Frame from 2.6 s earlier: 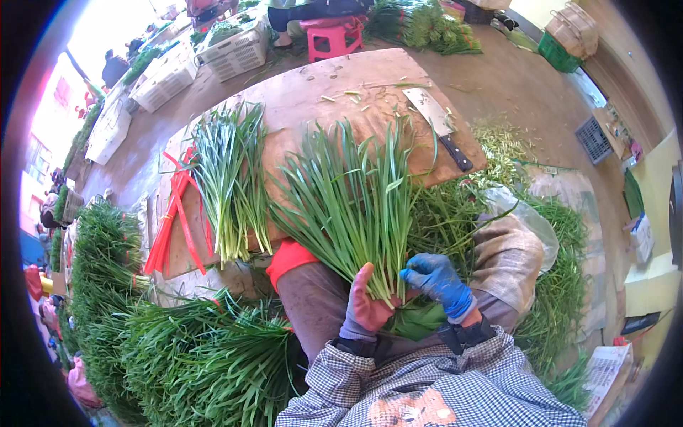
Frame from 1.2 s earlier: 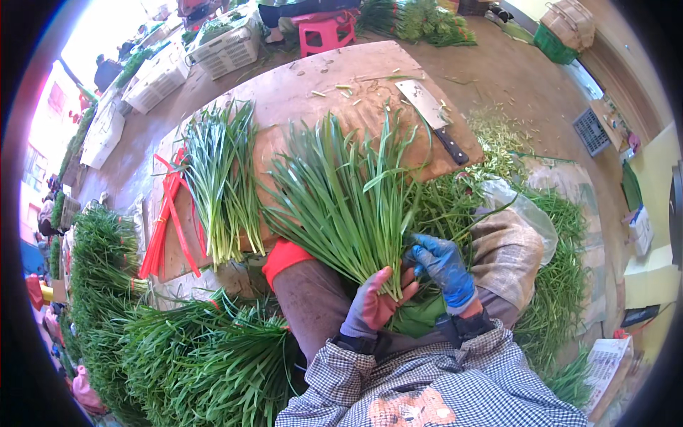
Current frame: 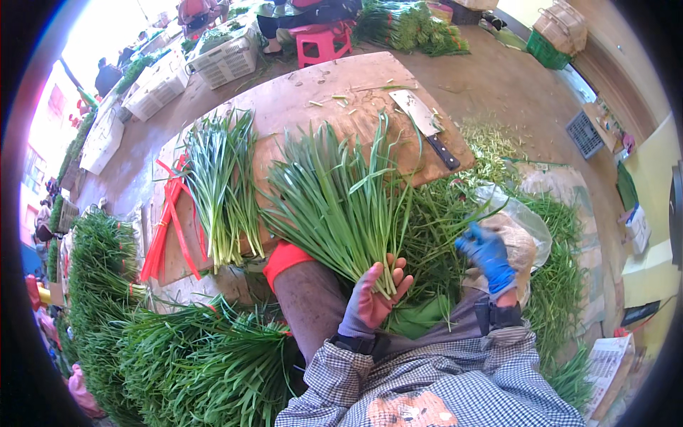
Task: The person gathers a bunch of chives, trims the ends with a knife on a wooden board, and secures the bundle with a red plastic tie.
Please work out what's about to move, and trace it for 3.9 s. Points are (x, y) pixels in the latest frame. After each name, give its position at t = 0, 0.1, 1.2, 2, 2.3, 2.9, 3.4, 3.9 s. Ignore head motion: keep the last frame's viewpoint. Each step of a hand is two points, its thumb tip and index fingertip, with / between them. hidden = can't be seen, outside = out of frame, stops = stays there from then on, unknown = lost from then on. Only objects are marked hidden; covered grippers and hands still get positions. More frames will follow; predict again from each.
left hand: (375, 268)/(389, 259) (373, 267)/(391, 258) (375, 275)/(388, 263) (374, 277)/(389, 266) (372, 278)/(386, 266) (339, 282)/(359, 264) (373, 280)/(375, 270) (369, 279)/(372, 272)
right hand: (459, 242)/(461, 232) (444, 262)/(446, 254) (426, 236)/(426, 233) (446, 249)/(445, 243) (408, 268)/(407, 252) (379, 258)/(377, 258) (384, 259)/(383, 263) (467, 228)/(465, 218)

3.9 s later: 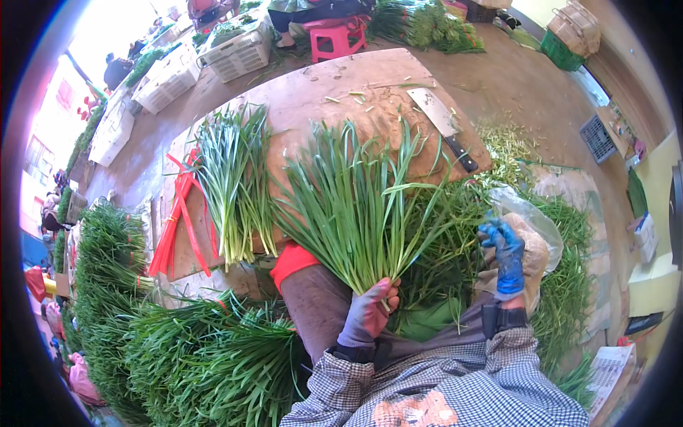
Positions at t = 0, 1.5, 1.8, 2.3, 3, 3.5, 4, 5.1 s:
bunch of green chives: (357, 213) (344, 211) (360, 218) (365, 220) (344, 240) (354, 254) (368, 250) (355, 246)
left hand: (383, 281)/(387, 274) (376, 273)/(377, 257) (393, 286)/(395, 280) (374, 286)/(367, 279) (333, 314)/(328, 303) (337, 335)/(331, 318) (361, 339)/(341, 307) (343, 326)/(336, 309)
right hand: (483, 231)/(480, 222) (374, 257)/(370, 248) (384, 257)/(381, 244) (458, 247)/(444, 244) (483, 220)/(472, 212) (480, 225)/(476, 213) (431, 275)/(422, 252) (418, 295)/(413, 280)

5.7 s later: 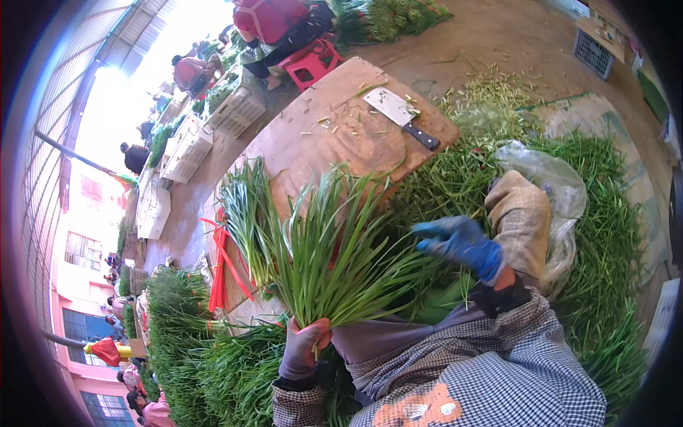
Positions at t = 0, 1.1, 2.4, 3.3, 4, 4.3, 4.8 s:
bunch of green chives: (329, 258) (333, 263) (213, 189) (242, 222) stops
left hand: (323, 325)/(324, 309) (329, 335)/(329, 327) (230, 248)/(231, 241) (231, 259)/(251, 248) (264, 278)/(252, 268) (258, 271)/(254, 267) (256, 271)/(258, 265)
right hand: (422, 245)/(417, 232) (456, 210)/(455, 213) (467, 200)/(464, 196) (301, 270)/(298, 264) (281, 264)/(283, 262) (276, 254)/(276, 251) (269, 271)/(256, 257)

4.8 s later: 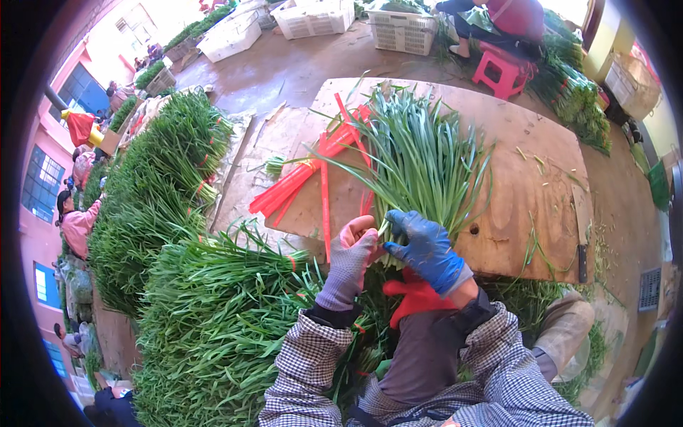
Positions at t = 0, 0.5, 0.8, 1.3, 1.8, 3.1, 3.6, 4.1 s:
bunch of green chives: (418, 171) (417, 173) (415, 172) (418, 173) (419, 173) (430, 180) (439, 174) (427, 180)
left hand: (375, 230)/(372, 220) (378, 233)/(374, 221) (381, 250)/(365, 224) (398, 257)/(378, 224) (407, 260)/(385, 224) (404, 218)/(388, 174) (425, 225)/(394, 170) (398, 221)/(379, 174)
right hand: (390, 245)/(392, 218) (403, 235)/(397, 210) (422, 227)/(417, 204) (406, 237)/(406, 205) (409, 231)/(407, 204) (462, 247)/(459, 242) (419, 261)/(418, 255) (459, 276)/(460, 273)

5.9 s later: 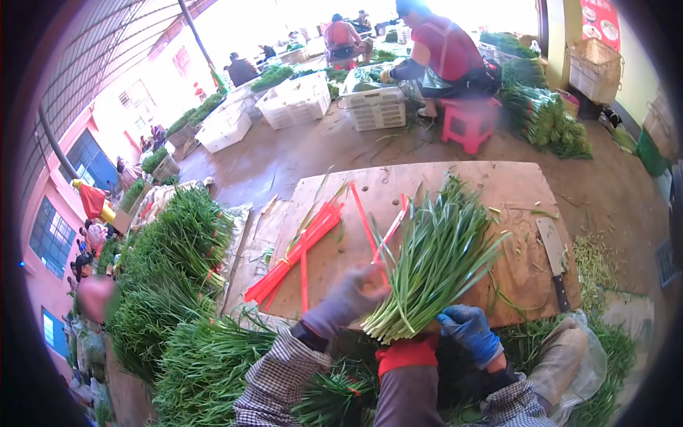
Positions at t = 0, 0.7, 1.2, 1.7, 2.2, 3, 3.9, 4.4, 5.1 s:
bunch of green chives: (435, 265) (433, 266) (430, 263) (430, 263) (430, 263) (430, 263) (430, 263) (439, 262) (390, 244)
red plastic tie: (390, 233) (339, 252) (300, 245) (455, 305) (483, 280) (512, 288) (490, 307) (445, 280) (490, 306)
red plastic tie: (366, 226) (366, 226) (366, 226) (366, 226) (366, 226) (343, 260) (314, 254) hidden hidden
left hand: (392, 300)/(384, 264) (339, 278)/(337, 270) (302, 269)/(303, 270) (385, 329)/(392, 316) (369, 276)/(364, 266) (362, 267)/(353, 261) (389, 275)/(363, 253) (429, 329)/(407, 268) (398, 278)/(395, 265)
right hand: (440, 319)/(440, 317) (456, 316)/(455, 312) (464, 314)/(465, 316) (413, 322)/(409, 304) (461, 300)/(448, 302) (493, 306)/(482, 307) (480, 325)/(471, 327) (437, 298)/(434, 306) (486, 317)/(482, 308)

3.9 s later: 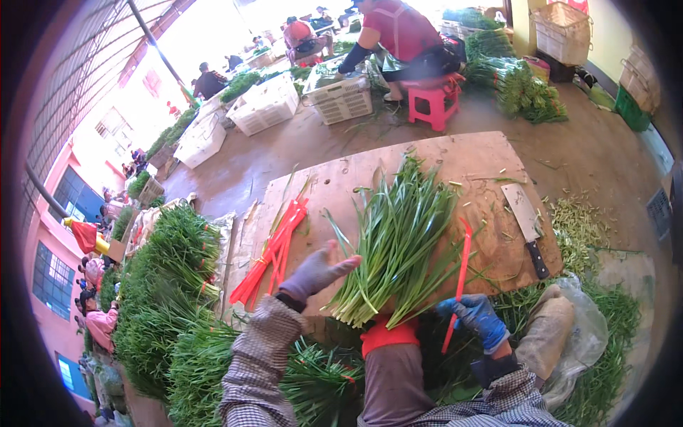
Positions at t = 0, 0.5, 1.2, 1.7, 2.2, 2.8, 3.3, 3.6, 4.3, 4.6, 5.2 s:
bunch of green chives: (397, 243) (404, 243) (356, 232) (286, 232) (477, 219) (437, 216) (429, 183) (444, 182) (418, 169) (379, 205) (344, 268)
red plastic tie: (461, 283) (411, 260) (461, 281) (397, 270) (406, 286) (406, 286) (406, 286) (406, 286) (406, 286) hidden hidden
left hand: (354, 262)/(330, 243) (402, 310)/(372, 253) (365, 264)/(362, 251) (292, 270)/(314, 259) (441, 298)/(416, 242) (450, 270)/(450, 234) (434, 207)/(429, 173) (477, 225)/(468, 185) (451, 183)/(443, 168) (381, 172)/(390, 162) (296, 235)/(320, 217)
right hand: (452, 302)/(444, 304) (404, 279)/(404, 287) (457, 293)/(453, 284) (396, 273)/(398, 257) (426, 280)/(437, 251) (433, 297)/(440, 269) (437, 258)/(445, 217) (444, 237)/(449, 203) (434, 239)/(445, 214) (495, 252)/(505, 208) (522, 307)/(516, 303)

